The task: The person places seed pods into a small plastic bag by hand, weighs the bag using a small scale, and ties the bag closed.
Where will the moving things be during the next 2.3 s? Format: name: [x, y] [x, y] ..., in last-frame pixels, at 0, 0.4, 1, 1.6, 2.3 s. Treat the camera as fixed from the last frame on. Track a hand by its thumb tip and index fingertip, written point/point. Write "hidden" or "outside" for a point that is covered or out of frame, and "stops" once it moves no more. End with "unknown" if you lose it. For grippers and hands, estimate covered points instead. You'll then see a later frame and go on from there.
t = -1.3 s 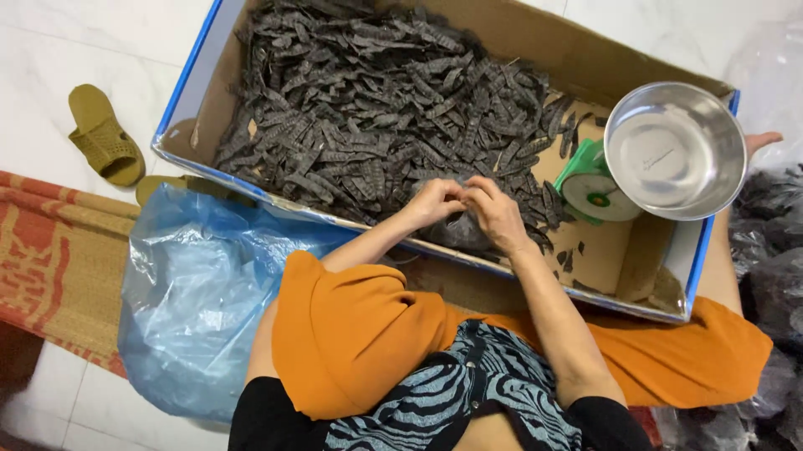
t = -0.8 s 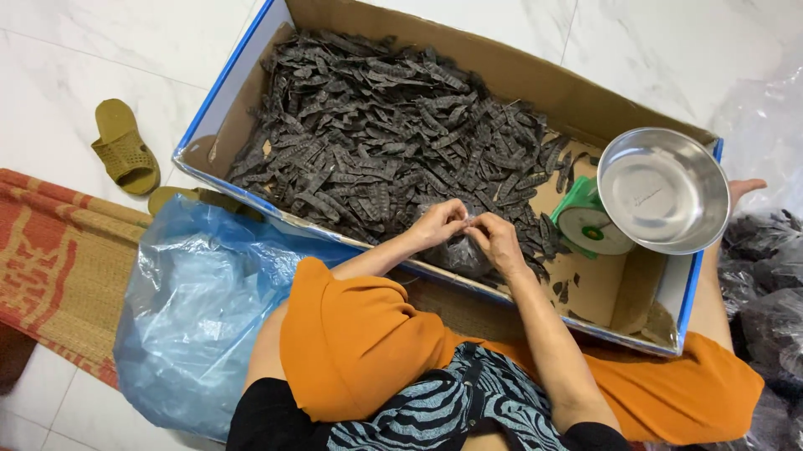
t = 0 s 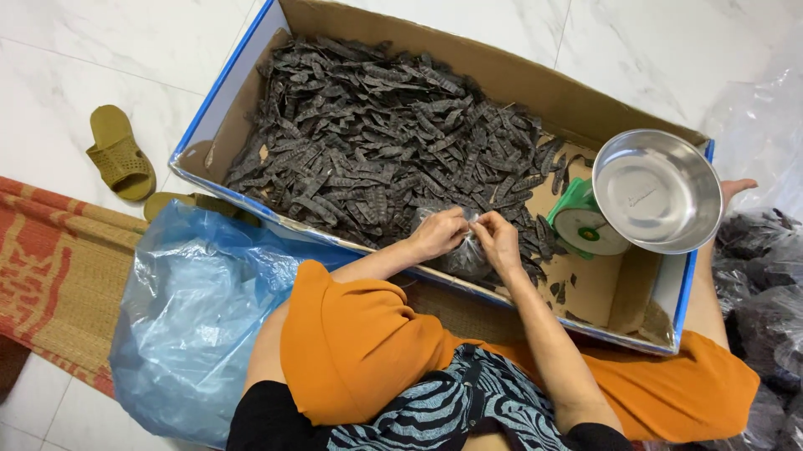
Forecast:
right hand: [473, 225]/[476, 225] [463, 238]/[464, 231] [470, 231]/[470, 233] [469, 243]/[467, 240] [476, 243]/[472, 235]

